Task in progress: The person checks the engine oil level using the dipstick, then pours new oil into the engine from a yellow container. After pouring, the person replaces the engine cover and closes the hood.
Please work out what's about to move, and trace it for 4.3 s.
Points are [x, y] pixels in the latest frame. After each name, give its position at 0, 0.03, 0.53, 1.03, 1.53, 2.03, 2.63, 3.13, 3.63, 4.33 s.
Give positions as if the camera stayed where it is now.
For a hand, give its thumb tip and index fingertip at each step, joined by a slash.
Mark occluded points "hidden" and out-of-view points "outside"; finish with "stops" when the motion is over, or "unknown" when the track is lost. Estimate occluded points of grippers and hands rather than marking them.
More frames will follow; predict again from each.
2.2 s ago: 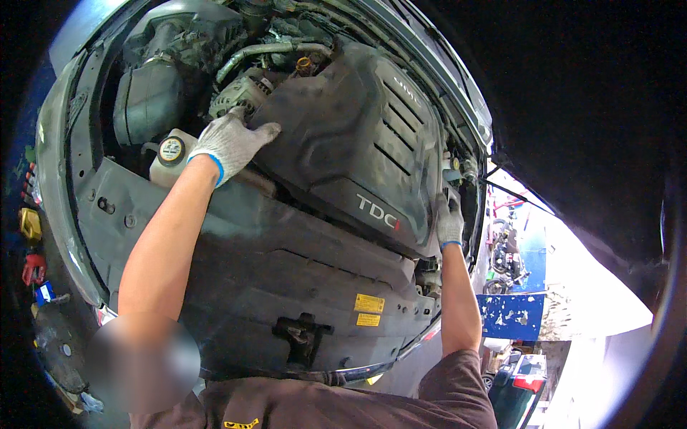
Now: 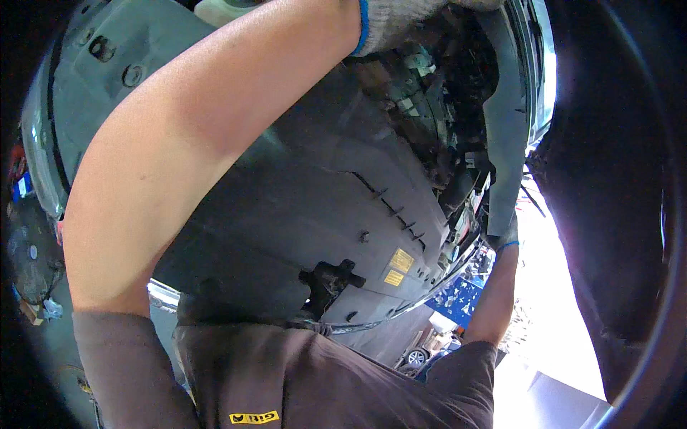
black plastic TDCi engine cover: [507, 113] [509, 115] [499, 117] [496, 122] [493, 120] [502, 121] [467, 110] [456, 96] [462, 94] [535, 106]
left hand: [491, 2]/[496, 21] [499, 2]/[504, 24] outside/[527, 29] [496, 3]/[518, 26] [493, 3]/[513, 26] [512, 10]/[523, 33] outside/[456, 13] outside outside outside/[526, 26]
right hand: [508, 198]/[493, 195] [509, 198]/[494, 195] [511, 197]/[496, 197] [511, 197]/[493, 196] [510, 197]/[491, 197] [513, 197]/[493, 196] [494, 194]/[471, 193] [485, 190]/[461, 190] [486, 190]/[466, 187] [515, 204]/[507, 200]

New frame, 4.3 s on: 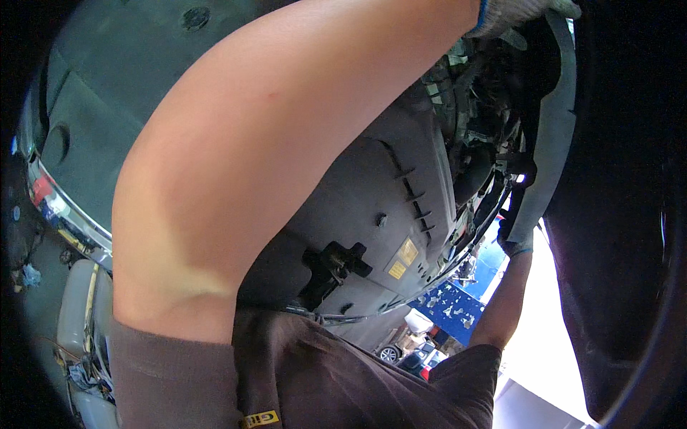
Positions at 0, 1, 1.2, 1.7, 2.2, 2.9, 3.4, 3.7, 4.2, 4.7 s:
black plastic TDCi engine cover: [553, 118] [559, 139] [561, 139] [572, 144] [546, 136] [502, 101] [480, 96] [465, 92] [459, 82] [466, 82]
left hand: [560, 7]/[569, 39] [572, 25]/[566, 49] [575, 25]/[567, 47] [582, 24]/[569, 41] [594, 29]/[575, 39] outside/[535, 30] outside outside outside outside
right hand: [514, 212]/[506, 207] [514, 220]/[513, 209] [516, 219]/[515, 208] [528, 218]/[527, 210] [507, 222]/[511, 209] [503, 200]/[486, 193] [490, 194]/[474, 186] [483, 192]/[468, 186] [475, 183]/[457, 180] [464, 175]/[451, 180]

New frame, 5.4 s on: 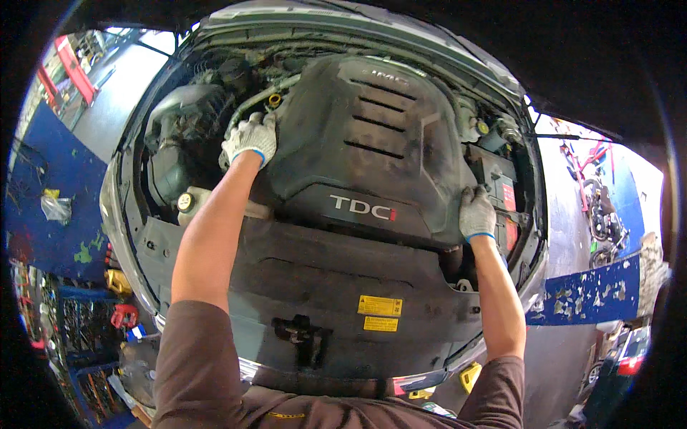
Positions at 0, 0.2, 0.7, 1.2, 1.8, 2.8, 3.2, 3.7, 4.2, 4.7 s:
black plastic TDCi engine cover: [365, 148] [364, 142] [366, 158] [366, 140] [373, 152] [384, 163] [369, 149] [370, 146] [363, 142] [363, 142]
left hand: [269, 115]/[257, 116] [270, 116]/[258, 113] [266, 115]/[256, 113] [278, 131]/[261, 116] [275, 177]/[260, 143] [273, 183]/[259, 148] [262, 167]/[244, 157] [249, 151]/[241, 140] [223, 220]/[212, 192] [209, 372]/[194, 360]
right hand: [466, 191]/[481, 187] [422, 186]/[442, 158] [390, 178]/[415, 155] [394, 174]/[420, 155] [347, 26]/[358, 25] [413, 78]/[419, 73] [402, 123]/[413, 106] [462, 344]/[459, 337] [470, 242]/[456, 244] [444, 201]/[437, 207]

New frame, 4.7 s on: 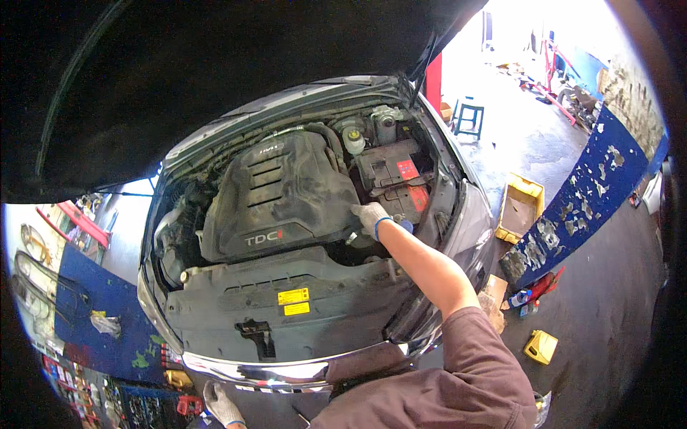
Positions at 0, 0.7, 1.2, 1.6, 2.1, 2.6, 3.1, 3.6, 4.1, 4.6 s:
left hand: [217, 382]/[210, 379] [278, 325]/[266, 313] [296, 325]/[279, 312] [295, 323]/[275, 312] [292, 324]/[277, 315] [289, 325]/[278, 316] [202, 324]/[195, 314] [179, 324]/[171, 312] [182, 329]/[176, 315] [176, 329]/[176, 316]
right hand: [347, 207]/[353, 214] [408, 240]/[404, 238] [413, 285]/[412, 270] [415, 280]/[414, 270] [415, 285]/[415, 272] [408, 287]/[408, 273] [408, 302]/[415, 286] [227, 294]/[235, 283] [200, 286]/[206, 276] [201, 284]/[203, 274]

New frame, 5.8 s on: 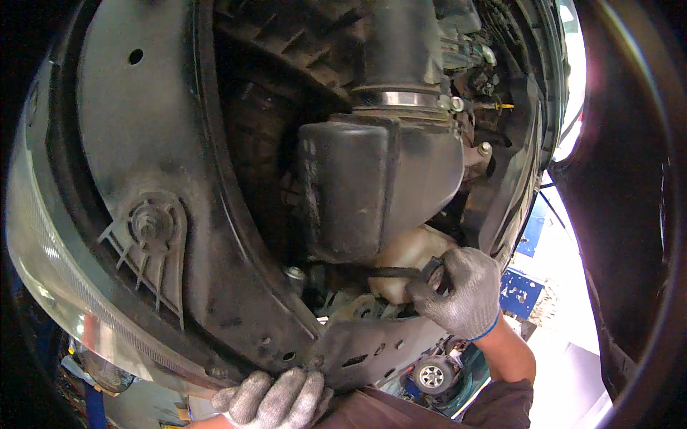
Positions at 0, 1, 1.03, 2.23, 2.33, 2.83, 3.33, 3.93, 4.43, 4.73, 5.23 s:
blue washer fluid cap: [497, 273] [497, 273] [497, 273] [497, 273] [497, 273] [497, 273] [502, 278] [499, 260] [503, 268] [506, 273] [506, 273]
left hand: [318, 386]/[317, 375] [326, 370]/[299, 354] [328, 365]/[300, 350] [392, 206]/[380, 167] [379, 193]/[349, 165] [297, 174]/[264, 168] [353, 176]/[309, 163] [362, 183]/[312, 155] [420, 214]/[384, 200] [431, 212]/[394, 197] [479, 290]/[463, 235]
right hand: [418, 286]/[446, 278] [379, 264]/[391, 240] [379, 262]/[386, 231] [453, 315]/[457, 311] [447, 317]/[454, 312] [439, 325]/[452, 319] [485, 278]/[498, 268] [494, 247]/[494, 248] [496, 240]/[494, 241] [491, 247]/[496, 245] [440, 346]/[446, 330]

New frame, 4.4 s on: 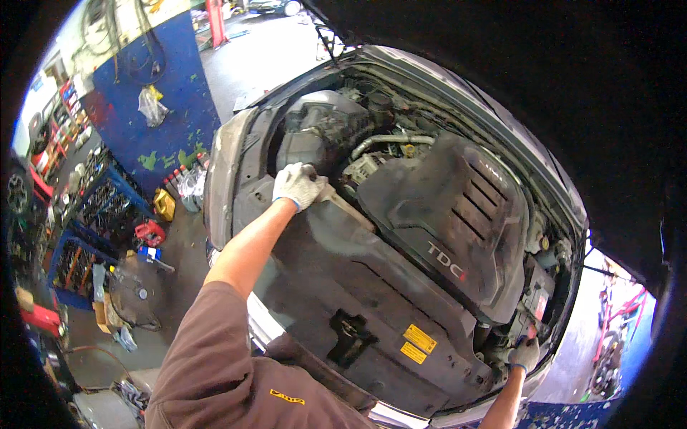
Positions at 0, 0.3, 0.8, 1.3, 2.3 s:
left hand: [323, 178]/[312, 177] [331, 180]/[319, 179] [327, 184]/[332, 175] [177, 226]/[181, 222] [197, 142]/[198, 147]
right hand: [527, 335]/[529, 340] [525, 349]/[535, 348] [358, 356]/[373, 341] [259, 195]/[274, 186] [351, 129]/[369, 141]

